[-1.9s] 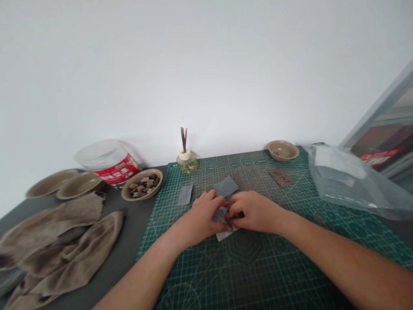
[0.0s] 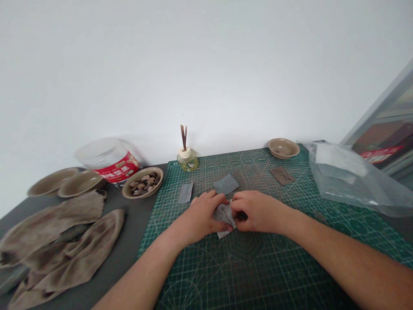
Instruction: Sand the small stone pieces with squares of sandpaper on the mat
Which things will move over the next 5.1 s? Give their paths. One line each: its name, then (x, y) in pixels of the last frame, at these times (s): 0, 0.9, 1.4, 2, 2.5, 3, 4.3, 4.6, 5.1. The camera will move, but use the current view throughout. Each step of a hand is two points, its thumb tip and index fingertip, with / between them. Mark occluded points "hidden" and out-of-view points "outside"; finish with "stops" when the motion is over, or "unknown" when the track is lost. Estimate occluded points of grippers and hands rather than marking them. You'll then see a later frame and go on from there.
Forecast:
small flat brown stone piece: (235, 216) (230, 215) (228, 214) (213, 189) (210, 185) (214, 186) (223, 191) (226, 193) (226, 194)
worn light grey sandpaper square: (225, 218) (224, 218) (224, 222) (227, 218) (230, 208) (235, 198) (237, 187) stops
left hand: (229, 232)/(228, 209) (229, 230)/(228, 209) (228, 223)/(226, 210) (217, 195)/(220, 189) (212, 191)/(215, 184) (215, 191)/(215, 183) (226, 197)/(222, 194) (227, 198)/(224, 198) (227, 199)/(226, 203)
right hand: (233, 225)/(235, 222) (233, 218)/(234, 216) (233, 222)/(231, 216) (232, 216)/(225, 195) (231, 206)/(231, 195) (233, 205)/(230, 198) (231, 191)/(231, 184) (231, 189)/(230, 189) (231, 190)/(229, 192)

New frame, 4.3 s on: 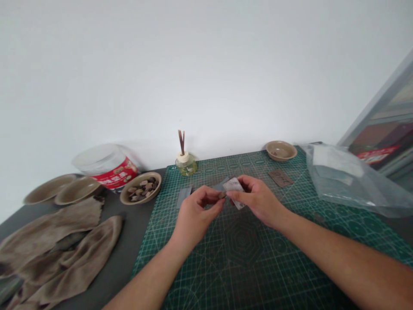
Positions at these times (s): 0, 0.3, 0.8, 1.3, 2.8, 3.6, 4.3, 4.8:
small flat brown stone piece: (222, 195) (224, 197) (225, 198) (226, 198) (223, 197) (229, 203) (223, 197) (222, 199)
left hand: (225, 201)/(221, 198) (226, 203)/(223, 202) (226, 203)/(225, 208) (227, 204)/(227, 206) (225, 199)/(224, 203) (229, 208)/(224, 211) (227, 200)/(223, 197) (223, 204)/(223, 200)
right hand: (229, 195)/(229, 188) (229, 193)/(228, 193) (229, 194)/(228, 196) (230, 193)/(229, 197) (230, 194)/(229, 196) (228, 193)/(230, 198) (228, 194)/(231, 187) (228, 197)/(229, 194)

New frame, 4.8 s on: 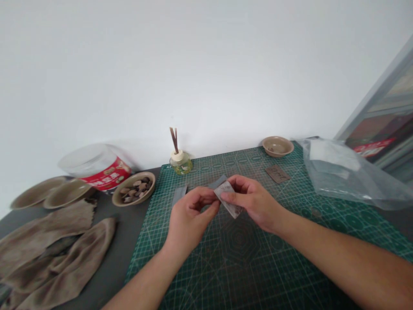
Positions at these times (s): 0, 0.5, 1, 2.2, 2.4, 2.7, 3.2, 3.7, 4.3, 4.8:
worn light grey sandpaper square: (228, 197) (231, 195) (233, 190) (218, 194) (226, 185) (239, 181) (229, 188) (220, 195) stops
left hand: (218, 202)/(218, 199) (217, 204)/(217, 201) (218, 204)/(216, 198) (217, 198)/(215, 201) (216, 198)/(213, 196) (215, 198)/(216, 193) (220, 198)/(217, 197) (220, 201)/(217, 201) (218, 204)/(208, 206) (217, 202)/(208, 205)
right hand: (222, 195)/(223, 192) (223, 195)/(224, 190) (227, 189)/(231, 175) (229, 205)/(212, 194) (231, 195)/(219, 186) (235, 187)/(232, 179) (233, 197)/(230, 194) (226, 204)/(215, 196) stops

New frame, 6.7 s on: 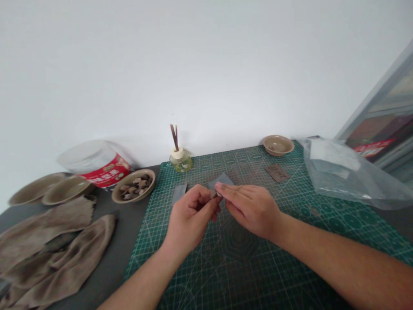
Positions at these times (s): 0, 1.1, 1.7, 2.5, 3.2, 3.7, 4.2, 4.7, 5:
small flat brown stone piece: (214, 195) (202, 189) (211, 208) (221, 204) (225, 222) (223, 232) (223, 221) (225, 212) (224, 211)
worn light grey sandpaper square: (220, 195) (229, 189) (229, 219) (231, 221) (234, 217) (234, 222) (232, 219) (225, 221) (224, 220)
left hand: (218, 199)/(212, 209) (208, 193)/(201, 196) (214, 219)/(209, 201) (222, 209)/(229, 203) (221, 220)/(230, 217) (222, 218)/(228, 213) (222, 219)/(227, 212) (223, 221)/(222, 210) (222, 221)/(222, 208)
right hand: (228, 203)/(211, 190) (222, 202)/(224, 185) (225, 225)/(219, 200) (226, 207)/(222, 202) (230, 242)/(225, 218) (227, 255)/(225, 227) (228, 233)/(221, 222) (232, 218)/(230, 218) (230, 218)/(230, 218)

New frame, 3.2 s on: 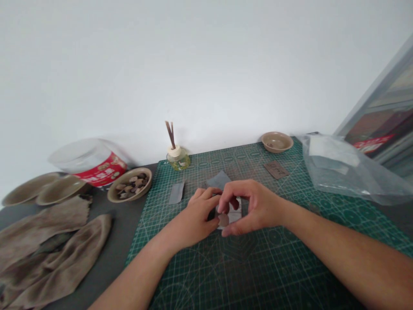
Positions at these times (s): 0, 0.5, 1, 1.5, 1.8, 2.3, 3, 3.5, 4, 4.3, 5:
small flat brown stone piece: (223, 220) (220, 231) (221, 220) (223, 210) (222, 209) (220, 197) (223, 211) (224, 209) (229, 206) (231, 206) (232, 203)
worn light grey sandpaper square: (232, 215) (233, 220) (230, 216) (223, 219) (222, 218) (228, 215) (227, 218) (225, 216) (225, 214) stops
left hand: (219, 218)/(228, 215) (220, 216)/(226, 211) (220, 217)/(225, 210) (221, 219)/(221, 207) (221, 219)/(220, 206) (222, 218)/(222, 203) (220, 218)/(220, 207) (221, 218)/(221, 205) stops
right hand: (227, 241)/(223, 216) (224, 254)/(222, 225) (225, 231)/(218, 220) (230, 215)/(229, 216) (228, 216)/(229, 216) (224, 197)/(218, 192) (229, 220)/(222, 213) (229, 216)/(228, 216) (232, 213)/(234, 214) (232, 215)/(234, 215) (233, 210)/(235, 211)

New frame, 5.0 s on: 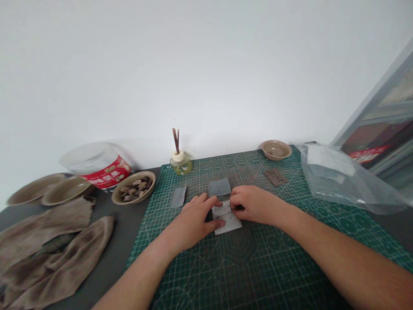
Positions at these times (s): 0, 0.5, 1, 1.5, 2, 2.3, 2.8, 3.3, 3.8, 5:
small flat brown stone piece: (232, 208) (227, 215) (227, 208) (231, 206) (224, 209) (224, 208) (218, 209) (213, 207) (212, 213) (209, 193)
worn light grey sandpaper square: (226, 218) (223, 219) (225, 218) (226, 218) (225, 220) (226, 220) (227, 218) (226, 218) (226, 224) (259, 159)
left hand: (222, 223)/(222, 208) (221, 223)/(221, 209) (221, 224)/(220, 209) (221, 227)/(220, 209) (221, 227)/(220, 210) (222, 226)/(221, 210) (222, 215)/(224, 211) (215, 211)/(215, 206) (216, 217)/(213, 212) (212, 198)/(211, 193)
right hand: (233, 215)/(234, 215) (232, 222)/(234, 222) (231, 216)/(232, 214) (234, 210)/(234, 210) (228, 217)/(229, 217) (228, 215)/(226, 217) (232, 227)/(225, 198) (233, 227)/(227, 198) (233, 228)/(233, 210) (259, 162)/(258, 155)

